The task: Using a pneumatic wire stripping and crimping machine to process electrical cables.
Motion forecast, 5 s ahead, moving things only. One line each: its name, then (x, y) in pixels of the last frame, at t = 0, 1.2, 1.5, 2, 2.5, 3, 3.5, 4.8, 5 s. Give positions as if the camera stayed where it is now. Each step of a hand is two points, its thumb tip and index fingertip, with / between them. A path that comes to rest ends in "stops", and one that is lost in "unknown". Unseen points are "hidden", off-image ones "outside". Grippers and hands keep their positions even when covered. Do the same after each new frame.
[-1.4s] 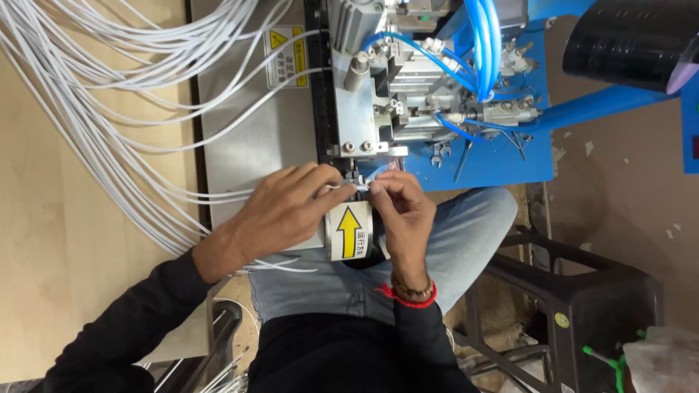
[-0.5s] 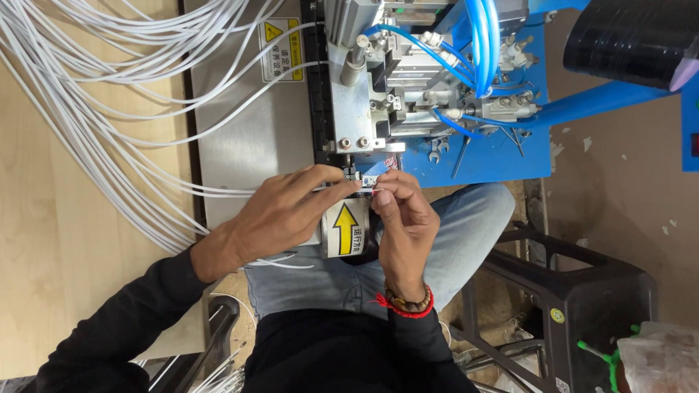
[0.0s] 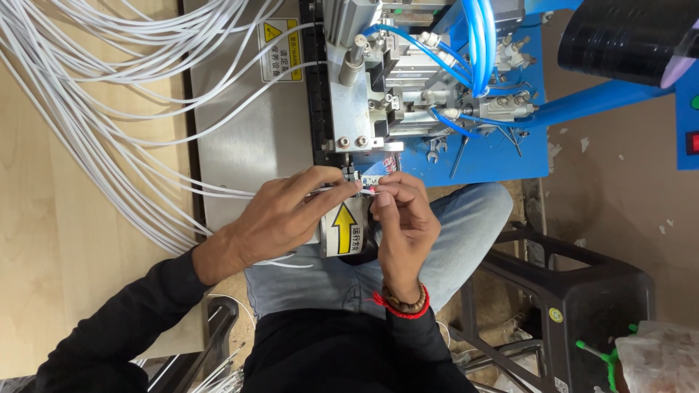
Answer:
white cable: (223, 196) (218, 192) (217, 195) (221, 198) (221, 198) (222, 194) (224, 193) (217, 204) (210, 204)
left hand: (325, 201)/(355, 181) (323, 210)/(332, 203) (326, 202)/(340, 189) (324, 194)/(344, 175) (321, 189)/(339, 173) (320, 193)/(340, 172) (322, 192)/(338, 169) (288, 204)/(314, 175) (286, 199)/(296, 178)
right hand: (384, 195)/(378, 188) (364, 225)/(360, 220) (374, 198)/(371, 197) (366, 181)/(366, 176) (366, 175)/(364, 171) (368, 171)/(367, 175) (368, 178)/(364, 168) (374, 174)/(373, 171) (378, 208)/(381, 201)

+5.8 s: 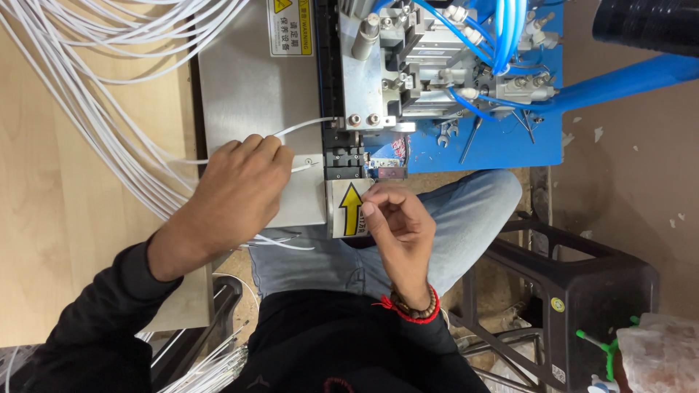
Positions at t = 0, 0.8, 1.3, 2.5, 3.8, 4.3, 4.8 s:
white cable: (201, 162) (248, 133) stops
white cable: (299, 168) (244, 150) (250, 157) (242, 159) (243, 147) (247, 146) (250, 145)
left hand: (271, 187)/(273, 173) (328, 201)/(348, 187) (351, 202)/(355, 195) (332, 190)/(350, 176) (325, 171)/(343, 151) (332, 171)/(345, 151) (331, 171)/(344, 151)
right hand: (367, 208)/(370, 200) (368, 205)/(379, 186) (377, 196)/(389, 181) (384, 198)/(374, 187) (372, 156)/(370, 152) stops

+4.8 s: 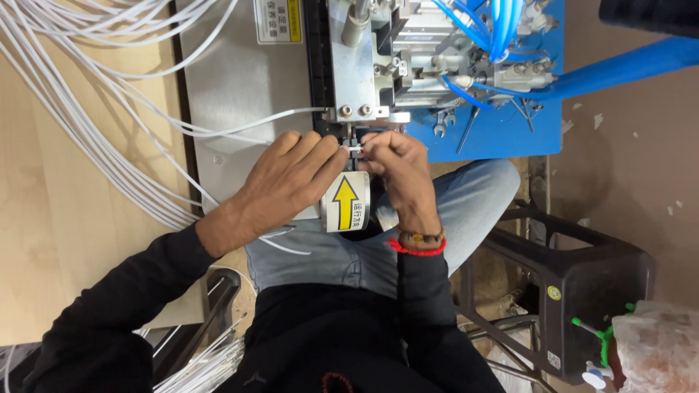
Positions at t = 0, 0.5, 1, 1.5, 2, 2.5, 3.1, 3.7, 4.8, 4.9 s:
white cable: (242, 139) (238, 140) (236, 152) (225, 131) (245, 124) stops
white cable: hidden hidden hidden (261, 237) (223, 167) (208, 183) (213, 193) (220, 185) (221, 168) (221, 168)
left hand: (327, 165)/(340, 144) (327, 166)/(340, 145) (327, 168)/(340, 146) (306, 130)/(306, 116) (345, 215)/(358, 202) (344, 213)/(359, 194) (348, 209)/(355, 199) (347, 201)/(348, 193) (320, 166)/(343, 147) (320, 169)/(343, 149)
right hand: (372, 146)/(368, 147) (369, 149)/(369, 144) (374, 144)/(368, 148) (285, 272)/(282, 238) (369, 214)/(381, 197) (381, 202)/(400, 188) (371, 206)/(374, 188) (371, 203)/(381, 182) (371, 148)/(367, 147) (373, 147)/(367, 148)

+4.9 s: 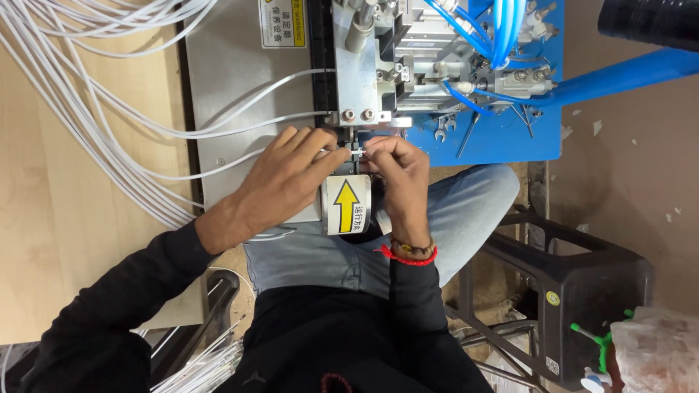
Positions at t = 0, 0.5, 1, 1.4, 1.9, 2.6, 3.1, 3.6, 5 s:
white cable: (224, 168) (227, 164) (226, 166) (220, 182) (218, 168) (252, 146) stops
white cable: hidden hidden hidden hidden hidden (217, 177) (217, 181) (219, 187) (231, 159)
left hand: (323, 170)/(345, 150) (328, 169)/(342, 147) (328, 170)/(342, 149) (319, 169)/(337, 144) (305, 131)/(312, 123) (333, 185)/(334, 177) (339, 206)/(349, 188) (346, 211)/(353, 200) (317, 172)/(353, 150)
right hand: (374, 149)/(368, 149) (375, 152)/(367, 147) (367, 145)/(364, 140) (380, 149)/(385, 145) (248, 250)/(269, 230) (323, 219)/(331, 204) (372, 194)/(397, 167) (370, 204)/(383, 188) (375, 154)/(375, 146)

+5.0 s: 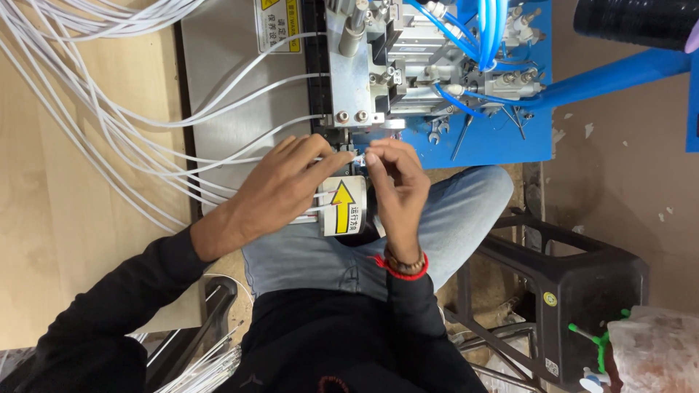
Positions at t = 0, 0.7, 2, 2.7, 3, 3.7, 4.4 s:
white cable: (229, 163) (232, 151) (218, 152) (241, 102) stops
white cable: hidden hidden (307, 188) (211, 166) (238, 153) (241, 154) (233, 152)
left hand: (314, 175)/(349, 153) (323, 169)/(341, 149) (315, 150)/(308, 145) (312, 194)/(311, 188) (333, 192)/(339, 183) (339, 199)/(344, 190) (326, 181)/(345, 163)
right hand: (371, 157)/(371, 148) (368, 148)/(365, 151) (344, 185)/(343, 180) (335, 195)/(332, 183) (364, 192)/(392, 172) (367, 191)/(386, 173) (374, 182)/(370, 172)

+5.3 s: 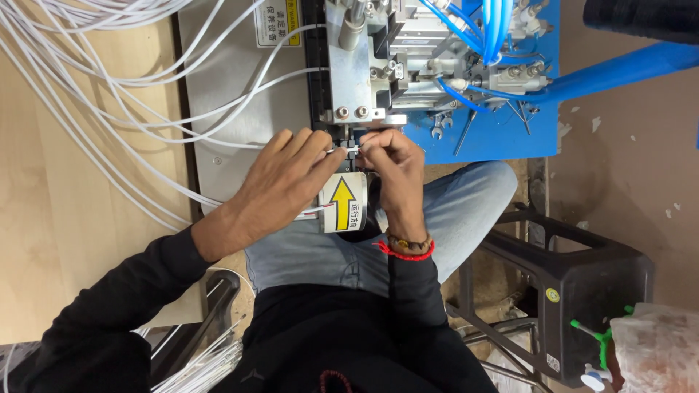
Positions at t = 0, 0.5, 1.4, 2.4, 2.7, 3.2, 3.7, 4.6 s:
white cable: (234, 144) (236, 141) (235, 142) (220, 146) (240, 127) stops
white cable: (208, 201) (208, 201) (208, 201) (208, 201) (206, 176) (227, 151) (229, 152) (226, 166)
left hand: (321, 166)/(339, 145) (322, 167)/(340, 144) (315, 168)/(325, 155) (309, 146)/(303, 144) (314, 153)/(314, 145) (332, 193)/(350, 183) (333, 198)/(343, 187) (334, 187)/(335, 179)
right hand: (368, 144)/(365, 147) (369, 144)/(366, 145) (370, 148)/(366, 146) (322, 221)/(324, 199) (336, 205)/(332, 198) (362, 194)/(380, 179) (361, 196)/(378, 181) (357, 195)/(367, 185)

